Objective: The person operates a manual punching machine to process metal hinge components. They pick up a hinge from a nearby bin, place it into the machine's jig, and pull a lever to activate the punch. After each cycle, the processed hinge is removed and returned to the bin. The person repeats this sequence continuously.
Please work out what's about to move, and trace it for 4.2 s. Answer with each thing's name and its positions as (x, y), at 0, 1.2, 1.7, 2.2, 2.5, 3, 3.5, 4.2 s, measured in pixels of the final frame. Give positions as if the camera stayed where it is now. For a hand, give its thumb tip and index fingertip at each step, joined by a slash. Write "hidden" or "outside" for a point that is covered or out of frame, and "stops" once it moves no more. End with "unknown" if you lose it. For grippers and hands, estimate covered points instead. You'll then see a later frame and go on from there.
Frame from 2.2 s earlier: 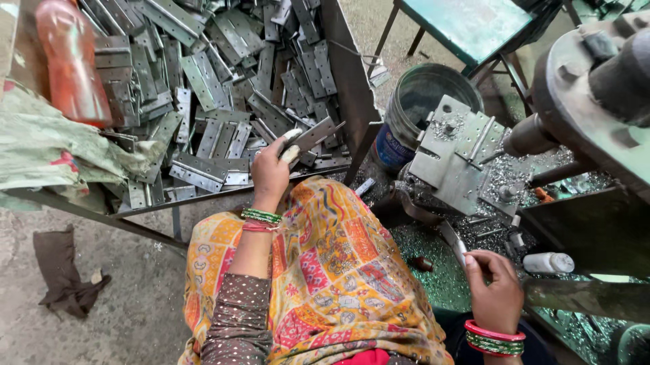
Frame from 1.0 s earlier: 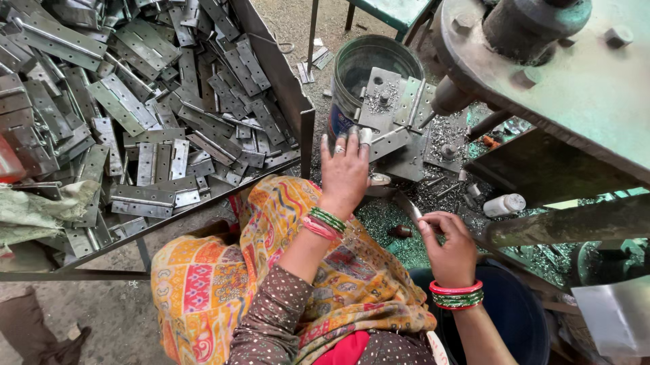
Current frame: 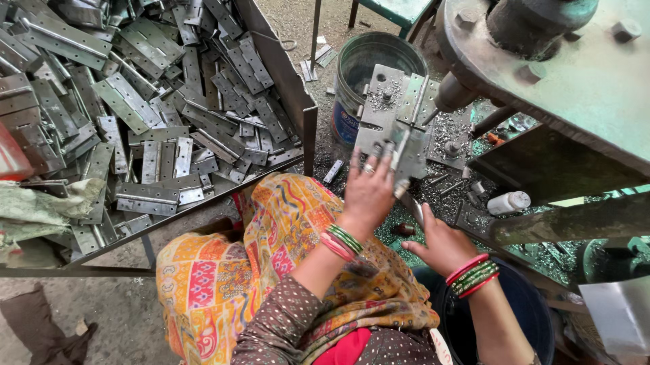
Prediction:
metal press lever: (410, 204) (408, 217) (410, 218) (399, 231) (409, 216) (406, 217) (397, 228) (419, 223)
steel hinge: (417, 100) (414, 92) (418, 86) (415, 75) hidden hidden hidden hidden
steel hinge: (402, 150) (406, 140) (409, 133) (409, 122) (412, 116) (415, 107) (411, 97) (418, 163)
left hand: (402, 182)/(388, 165) (399, 168)/(394, 147) (402, 165)/(399, 150) (399, 161)/(395, 145) (405, 152)/(401, 144) (406, 144)/(404, 137) (405, 131)/(401, 125) (422, 181)/(422, 170)
right hand: (405, 244)/(429, 204) (399, 239)/(423, 234) (400, 241)/(422, 232) (390, 254)/(403, 248) (399, 240)/(423, 234) (397, 244)/(419, 235) (389, 250)/(407, 239) (444, 217)/(457, 202)

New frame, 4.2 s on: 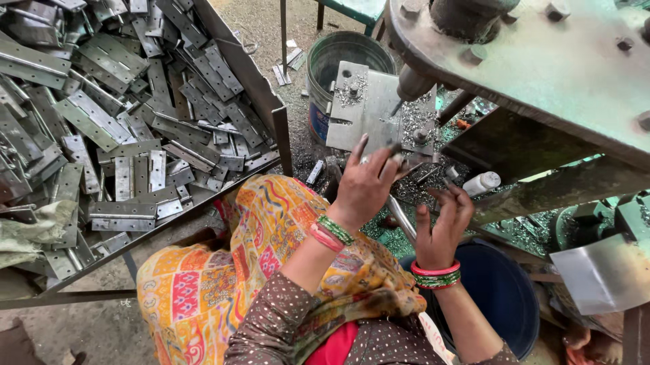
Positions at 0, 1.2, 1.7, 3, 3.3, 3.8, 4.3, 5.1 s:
metal press lever: (398, 214) (383, 227) (386, 216) (388, 213) (385, 218) (384, 222) (381, 200) (402, 200)
steel hinge: (391, 155) (382, 137) (382, 135) (386, 107) (385, 103) (386, 94) (381, 99) (381, 99)
left hand: (397, 172)/(395, 162) (375, 161)/(371, 144) (376, 160)/(371, 144) (386, 142)/(379, 130) (381, 146)/(377, 134) (386, 129)/(379, 119) (297, 169)/(287, 160) (201, 173)/(187, 172)
right hand: (420, 205)/(433, 190) (375, 245)/(395, 229) (380, 239)/(400, 231) (382, 239)/(404, 228) (381, 244)/(399, 228) (381, 246)/(398, 236) (403, 226)/(410, 210) (435, 219)/(438, 217)

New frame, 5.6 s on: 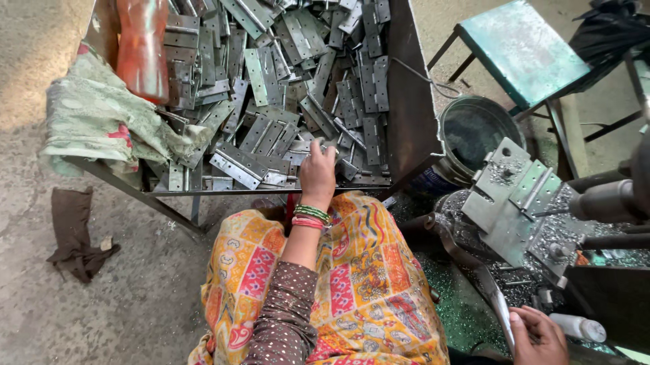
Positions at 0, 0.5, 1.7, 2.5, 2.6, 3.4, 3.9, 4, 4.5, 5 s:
metal press lever: (487, 284) (491, 279) (491, 274) (490, 267) (489, 268) (487, 268) (489, 267) (488, 267) (489, 267) (509, 282)
steel hinge: hidden hidden (371, 166) (374, 163) (372, 166) (364, 156) (380, 156) (379, 153) (389, 154) (520, 223)
left hand: (329, 156)/(330, 152) (356, 170)/(366, 156) (353, 165)/(345, 158) (349, 155)/(349, 148) (346, 154)/(352, 150) (343, 155)/(334, 146) (361, 161)/(350, 145) (363, 156)/(352, 140) (367, 154)/(355, 141) (513, 265)/(520, 257)
right hand: (514, 316)/(515, 314) (516, 312)/(514, 307) (513, 310)/(516, 306) (514, 308)/(517, 303) (513, 308)/(516, 304) (511, 307)/(514, 303) (513, 306)/(515, 302) (513, 306)/(516, 303) (512, 300)/(513, 299) (516, 298)/(515, 295)

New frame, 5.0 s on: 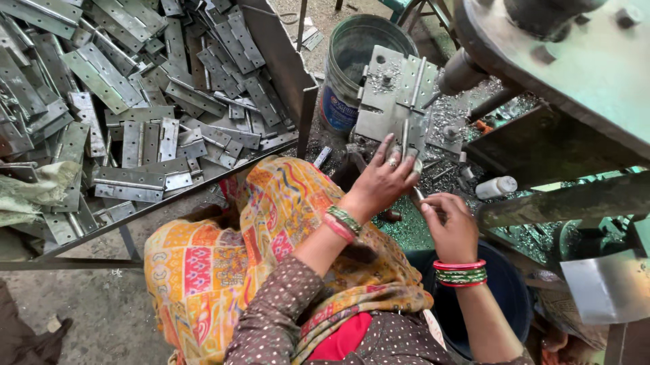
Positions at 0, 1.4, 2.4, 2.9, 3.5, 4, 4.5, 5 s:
metal press lever: (415, 196) (397, 221) (409, 204) (410, 206) (407, 210) (403, 213) (396, 218) (398, 219)
steel hinge: (405, 137) (414, 130) (412, 109) (415, 111) (416, 114) (423, 98) (424, 101) (425, 90)
left hand: (412, 178)/(415, 168) (405, 157)/(401, 145) (407, 135)/(404, 122) (409, 138)/(403, 125) (406, 144)/(405, 129) (412, 133)/(408, 122) (409, 140)/(408, 129) (410, 120)/(410, 110)
right hand: (425, 207)/(424, 204) (391, 241)/(406, 238) (399, 228)/(419, 223) (400, 230)/(424, 226) (399, 229)/(418, 224) (395, 235)/(416, 229) (388, 241)/(401, 237) (396, 241)/(408, 232)

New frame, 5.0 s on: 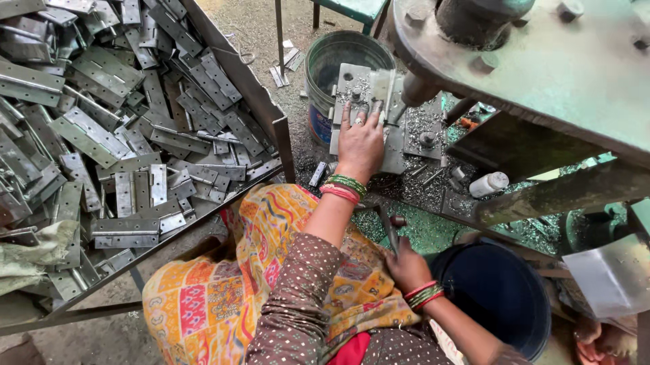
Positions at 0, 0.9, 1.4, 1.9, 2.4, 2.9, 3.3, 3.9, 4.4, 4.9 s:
metal press lever: (388, 227) (393, 222) (402, 224) (402, 224) (404, 226) (387, 226) (394, 212) (394, 214) (386, 224) (388, 228)
steel hinge: (387, 97) (382, 101) (388, 159) (366, 140) (385, 149) (383, 136) (382, 133) (384, 125) (383, 110) (389, 111)
left hand: (378, 128)/(377, 118) (376, 136)/(374, 128) (382, 181)/(381, 172) (385, 154)/(385, 142) (383, 180)/(376, 158) (377, 160)/(373, 137) (377, 161)/(371, 140) (377, 153)/(374, 138) (380, 148)/(376, 134) (382, 149)/(378, 137)
right hand: (389, 249)/(401, 238) (390, 238)/(405, 228) (417, 211)/(425, 200) (416, 214)/(423, 205) (414, 214)/(420, 206) (387, 238)/(402, 223) (387, 237)/(407, 223) (387, 239)/(409, 227) (383, 247)/(400, 232) (382, 249)/(397, 240)

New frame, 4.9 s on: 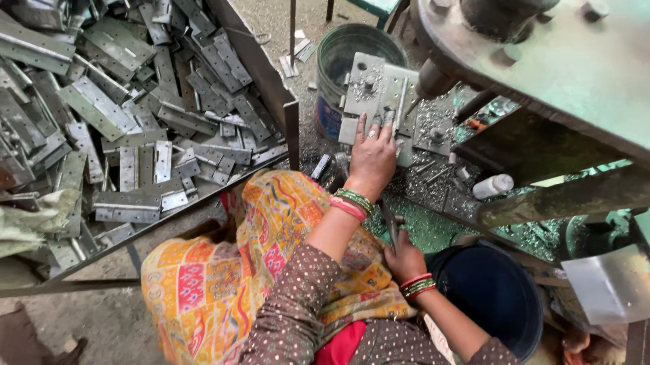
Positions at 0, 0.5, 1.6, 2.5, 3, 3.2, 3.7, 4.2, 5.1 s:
metal press lever: (390, 222) (402, 209) (393, 197) (414, 200) (391, 194) (392, 195) (406, 205) (409, 201) (404, 204)
steel hinge: (400, 103) (398, 87) (400, 90) (400, 90) (400, 90) (400, 90) (400, 90) (400, 90) (402, 72)
steel hinge: (137, 167) (137, 167) (137, 167) (136, 162) (149, 164) (163, 156) (384, 142) (396, 144) (397, 122)
left hand: (391, 141)/(388, 129) (389, 124)/(386, 117) (210, 165)/(184, 159) (173, 148)/(165, 141) (170, 152)/(171, 154) (172, 154)/(174, 149) (391, 192)/(396, 189) (379, 176)/(382, 153) (390, 148)/(386, 131)
right hand: (383, 242)/(398, 234) (393, 230)/(414, 224) (424, 217)/(425, 216) (447, 219)/(450, 220) (419, 212)/(421, 210) (412, 209)/(412, 206) (417, 210)/(415, 206) (394, 230)/(415, 188) (393, 232)/(418, 221)

